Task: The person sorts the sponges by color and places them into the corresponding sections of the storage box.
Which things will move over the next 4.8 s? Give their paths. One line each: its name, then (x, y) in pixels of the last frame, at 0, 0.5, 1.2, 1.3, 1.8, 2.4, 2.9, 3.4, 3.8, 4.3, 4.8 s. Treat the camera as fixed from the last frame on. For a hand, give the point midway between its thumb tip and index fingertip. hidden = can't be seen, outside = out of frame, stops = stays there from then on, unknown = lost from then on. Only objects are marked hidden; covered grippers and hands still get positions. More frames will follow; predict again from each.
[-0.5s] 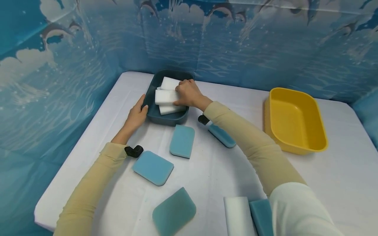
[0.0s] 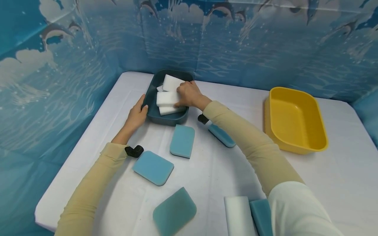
right hand: (182, 101) (180, 98) (180, 97) (181, 96) (189, 101) (205, 122) (218, 152) (236, 193) (245, 210) (247, 213) (245, 215)

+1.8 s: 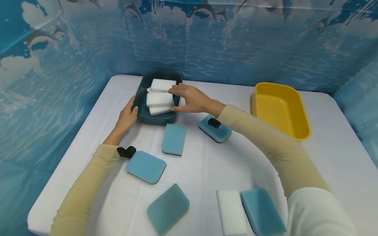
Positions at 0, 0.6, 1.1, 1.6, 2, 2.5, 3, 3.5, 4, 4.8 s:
white rectangular sponge: (232, 212) (232, 212) (232, 212) (232, 212) (232, 212) (233, 212) (228, 212) (222, 207) (214, 184) (196, 107)
right hand: (176, 100) (192, 119) (205, 147) (223, 185) (233, 200) (235, 203) (233, 205) (230, 200) (225, 177) (209, 109)

